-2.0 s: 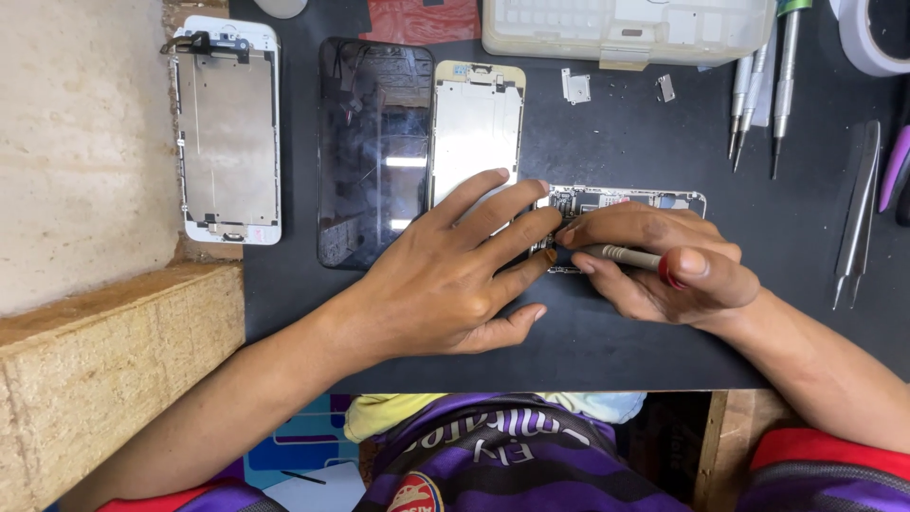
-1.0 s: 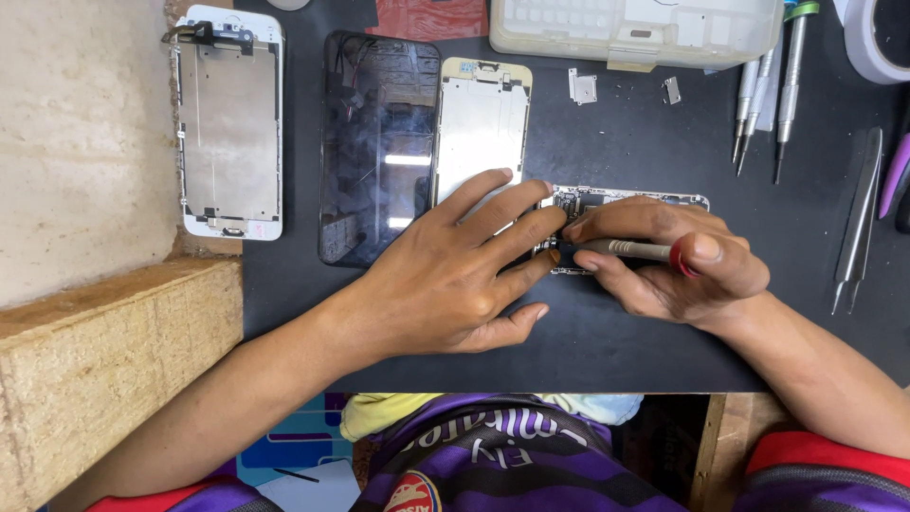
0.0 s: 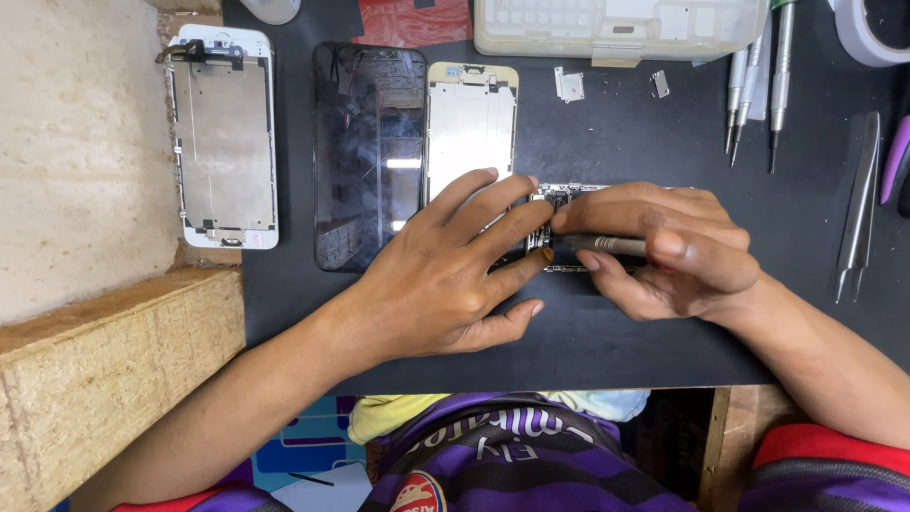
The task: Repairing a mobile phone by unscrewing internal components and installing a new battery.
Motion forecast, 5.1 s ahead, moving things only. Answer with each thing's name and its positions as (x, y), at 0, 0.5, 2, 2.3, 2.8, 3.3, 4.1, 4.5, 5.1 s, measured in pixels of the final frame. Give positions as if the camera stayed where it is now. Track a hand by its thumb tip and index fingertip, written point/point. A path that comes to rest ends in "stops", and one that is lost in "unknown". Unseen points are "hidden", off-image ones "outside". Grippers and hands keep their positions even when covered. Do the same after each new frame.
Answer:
red-capped precision screwdriver: (609, 245) (613, 246) (738, 77) (721, 80) (730, 71) (724, 64) (730, 69) (698, 204) (626, 247)
right hand: (580, 255)/(659, 242) (579, 253)/(660, 239) (690, 84)/(841, 32) (667, 93)/(811, 24) (674, 80)/(833, 13) (677, 71)/(849, 5) (676, 76)/(850, 13) (642, 213)/(783, 137) (620, 227)/(639, 233)

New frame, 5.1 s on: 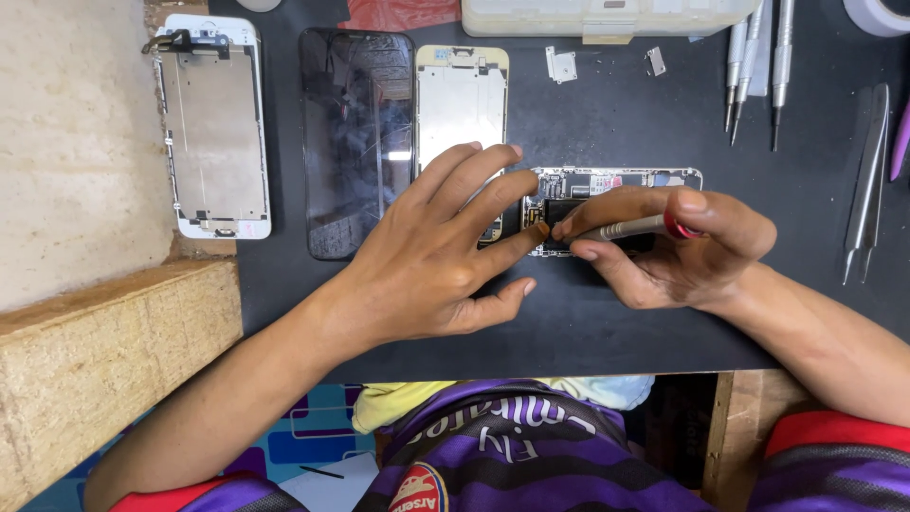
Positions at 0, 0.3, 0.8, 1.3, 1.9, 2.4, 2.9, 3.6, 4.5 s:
red-capped precision screwdriver: (623, 229) (620, 228) (623, 231) (624, 232) (606, 259) (593, 259) (594, 261) (591, 261) (596, 255)
right hand: (617, 209)/(636, 215) (659, 216)/(638, 242) (640, 230)/(580, 230) (649, 221)/(577, 231) (567, 262)/(642, 248) (560, 264)/(628, 257) (565, 263)/(630, 261) (560, 264)/(608, 263) (559, 257)/(620, 257)

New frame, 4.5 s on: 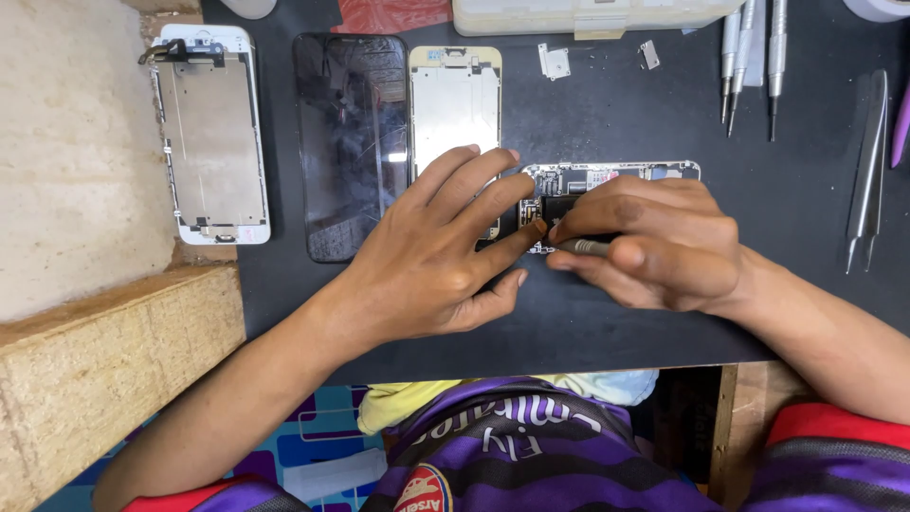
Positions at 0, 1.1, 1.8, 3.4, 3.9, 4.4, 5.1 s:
red-capped precision screwdriver: (589, 249) (844, 55) (721, 211) (687, 259) (691, 261) (678, 255) (766, 245)
left hand: (529, 267)/(530, 227) (541, 280)/(538, 241) (556, 317)/(576, 230) unknown
right hand: (554, 253)/(611, 250) (861, 17)/(785, 61) (718, 226)/(716, 194) (662, 254)/(660, 227) (664, 253)/(660, 230) (665, 255)/(661, 223) (737, 232)/(723, 206)

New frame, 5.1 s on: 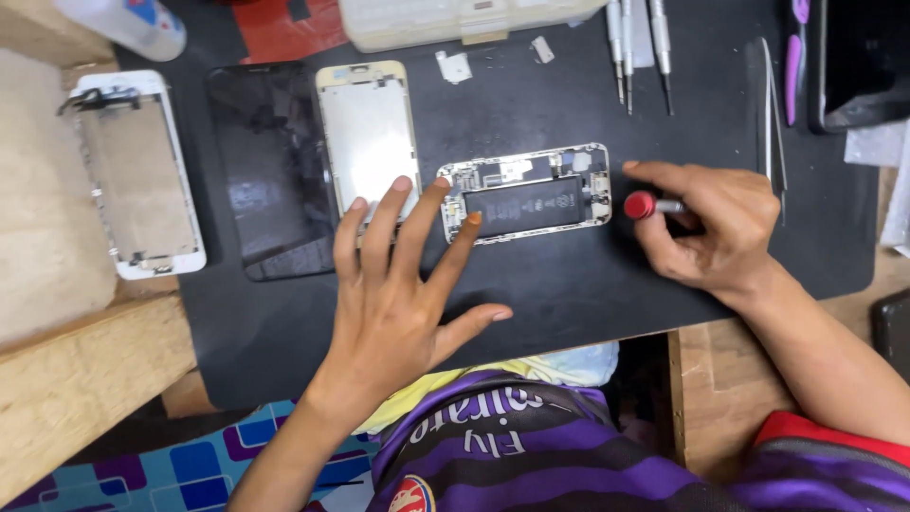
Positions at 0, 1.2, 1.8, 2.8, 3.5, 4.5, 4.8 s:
red-capped precision screwdriver: (668, 206) (590, 222) (585, 220) (587, 210) (585, 212) stops
left hand: (518, 308)/(474, 216) (527, 325)/(498, 226) (525, 328)/(498, 226) (525, 334)/(503, 227) (541, 324)/(500, 187) (489, 309)/(450, 178) (495, 310)/(448, 184)
right hand: (643, 197)/(626, 175) (578, 215)/(562, 175) (566, 228)/(560, 173) (561, 230)/(563, 167) (558, 231)/(557, 164) (559, 235)/(543, 163) (558, 234)/(539, 165)

